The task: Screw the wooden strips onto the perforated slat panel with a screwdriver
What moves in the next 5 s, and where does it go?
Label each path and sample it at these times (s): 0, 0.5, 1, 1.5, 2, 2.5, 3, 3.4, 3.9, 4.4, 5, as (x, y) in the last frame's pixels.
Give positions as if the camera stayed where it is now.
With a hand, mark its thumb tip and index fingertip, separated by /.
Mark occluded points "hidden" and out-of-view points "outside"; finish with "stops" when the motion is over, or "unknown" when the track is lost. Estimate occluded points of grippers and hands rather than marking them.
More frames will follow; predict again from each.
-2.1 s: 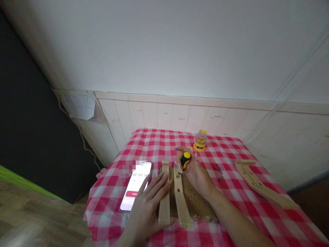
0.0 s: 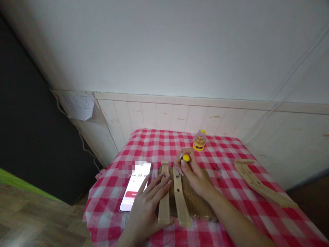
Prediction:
yellow and black screwdriver: (184, 161) (180, 167) (183, 162) (184, 161) (184, 161) (183, 162) (183, 162) (183, 164) (182, 163) (183, 162) (179, 162)
right hand: (182, 159)/(179, 160) (184, 160)/(173, 169) (185, 155)/(179, 158) (181, 157)/(180, 158) (189, 152)/(179, 161) (188, 154)/(177, 163) (187, 153)/(177, 164) (187, 154)/(181, 160) (185, 154)/(180, 158) (189, 153)/(178, 159) (180, 157)/(177, 150)

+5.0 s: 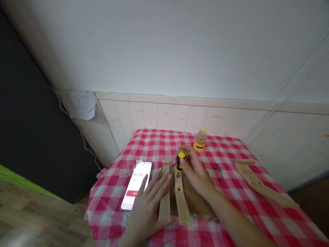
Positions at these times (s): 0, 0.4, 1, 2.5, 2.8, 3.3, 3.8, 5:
yellow and black screwdriver: (180, 162) (183, 161) (180, 169) (182, 163) stops
left hand: (173, 208)/(172, 179) (174, 209)/(172, 180) (175, 210)/(172, 181) (179, 224)/(172, 185) (176, 240)/(171, 191) (167, 226)/(171, 191) (167, 224)/(171, 191) (169, 226)/(171, 191)
right hand: (181, 157)/(178, 150) (181, 156)/(180, 154) (183, 160)/(171, 170) (186, 154)/(175, 164) (186, 155)/(176, 164) (184, 156)/(177, 161) (190, 153)/(175, 158) (185, 155)/(178, 161)

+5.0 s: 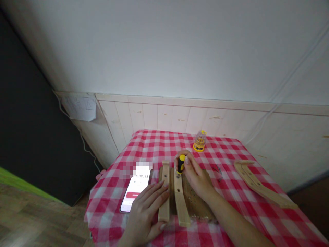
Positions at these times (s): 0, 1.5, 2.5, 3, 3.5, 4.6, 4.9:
right hand: (185, 156)/(177, 162) (184, 155)/(180, 158) (183, 158)/(177, 161) (191, 153)/(174, 162) (185, 155)/(174, 162) (188, 152)/(173, 157) (185, 155)/(174, 160)

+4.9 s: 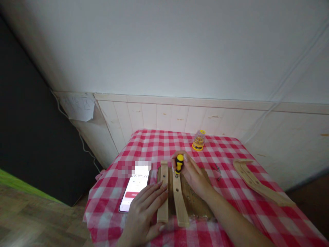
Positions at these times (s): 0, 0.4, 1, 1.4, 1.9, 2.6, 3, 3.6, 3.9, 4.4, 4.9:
right hand: (184, 154)/(172, 160) (181, 158)/(176, 160) (181, 156)/(178, 155) (184, 153)/(173, 161) (181, 156)/(173, 161) (182, 156)/(173, 161) (184, 152)/(174, 156) (185, 151)/(173, 153) (185, 150)/(174, 153) (185, 150)/(173, 153) (180, 153)/(178, 154)

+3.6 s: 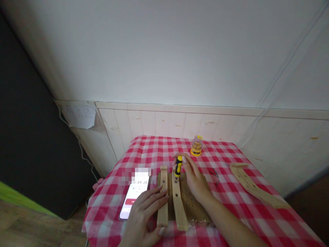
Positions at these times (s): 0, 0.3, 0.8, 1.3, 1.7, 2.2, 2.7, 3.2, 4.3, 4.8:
right hand: (182, 156)/(172, 159) (182, 155)/(172, 159) (182, 155)/(172, 159) (178, 158)/(177, 160) (178, 161)/(178, 162) (184, 159)/(171, 164) (177, 165)/(172, 168) (177, 165)/(178, 166) (177, 166)/(176, 167) (184, 158)/(172, 166)

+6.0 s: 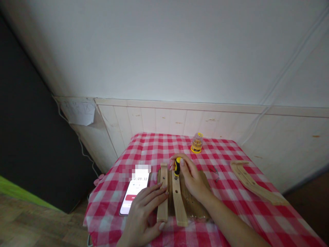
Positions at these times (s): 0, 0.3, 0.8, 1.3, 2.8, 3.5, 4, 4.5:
right hand: (180, 158)/(170, 161) (179, 156)/(175, 160) (186, 152)/(173, 155) (177, 159)/(174, 160) (177, 159)/(177, 160) (178, 156)/(179, 158) (178, 155)/(176, 162) (178, 155)/(176, 162)

